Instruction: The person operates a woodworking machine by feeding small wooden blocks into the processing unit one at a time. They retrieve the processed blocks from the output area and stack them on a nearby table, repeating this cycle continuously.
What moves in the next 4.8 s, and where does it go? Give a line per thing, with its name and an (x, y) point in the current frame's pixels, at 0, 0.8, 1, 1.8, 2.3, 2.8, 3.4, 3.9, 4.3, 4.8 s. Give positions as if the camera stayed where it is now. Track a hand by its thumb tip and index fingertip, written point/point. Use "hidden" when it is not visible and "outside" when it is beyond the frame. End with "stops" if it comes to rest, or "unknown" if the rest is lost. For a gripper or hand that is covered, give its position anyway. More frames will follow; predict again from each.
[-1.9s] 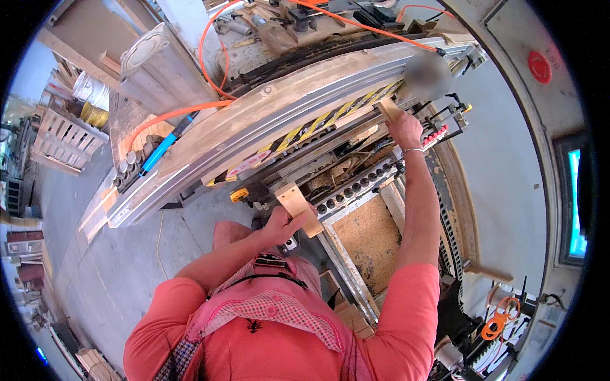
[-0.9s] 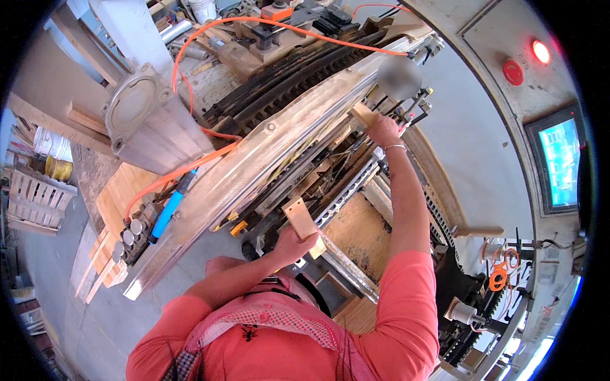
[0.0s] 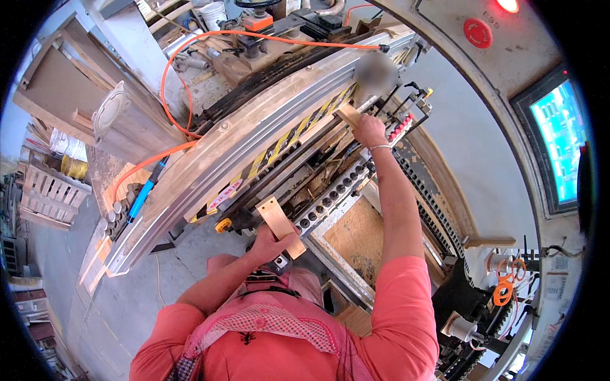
small drilled wooden block: (280, 227) (281, 227) (280, 227) (280, 227) (280, 228) (285, 227) (186, 268) (124, 222) (133, 213) hidden
small drilled wooden block: (352, 116) (350, 116) (348, 118) (345, 119) (347, 118) (345, 119) (348, 124) (354, 136) stops
left hand: (293, 236)/(294, 233) (292, 236)/(293, 233) (292, 235)/(294, 233) (291, 237)/(293, 234) (293, 238)/(294, 233) (297, 238)/(297, 231) (197, 276)/(192, 267) (122, 225)/(125, 222) (131, 218)/(133, 215) (131, 213)/(133, 211)
right hand: (355, 130)/(364, 123) (355, 131)/(363, 123) (356, 132)/(361, 126) (354, 131)/(356, 129) (354, 131)/(356, 129) (350, 132)/(357, 124) (355, 130)/(369, 117) (351, 212)/(361, 203) (350, 253)/(360, 241) (338, 285)/(347, 280)

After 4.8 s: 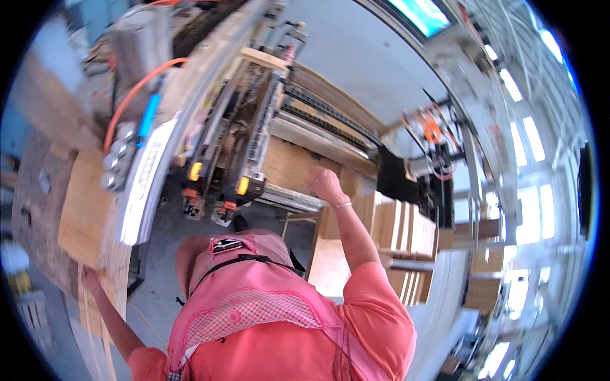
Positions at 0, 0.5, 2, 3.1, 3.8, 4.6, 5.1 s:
small drilled wooden block: (264, 59) (264, 59) (247, 61) (245, 136) stops
small wooden block: hidden (398, 218) (248, 59) (258, 64) (249, 62) stops
left hand: (88, 266)/(87, 264) (145, 306)/(140, 304) (218, 204)/(217, 198) (250, 144)/(250, 139) (250, 147)/(249, 141) (250, 149)/(249, 142) (253, 146)/(254, 142)
right hand: (307, 180)/(311, 173) (390, 222)/(398, 223) (257, 68)/(262, 64) (270, 77)/(276, 70) (255, 72)/(263, 67) (250, 68)/(256, 67) (250, 69)/(259, 65)

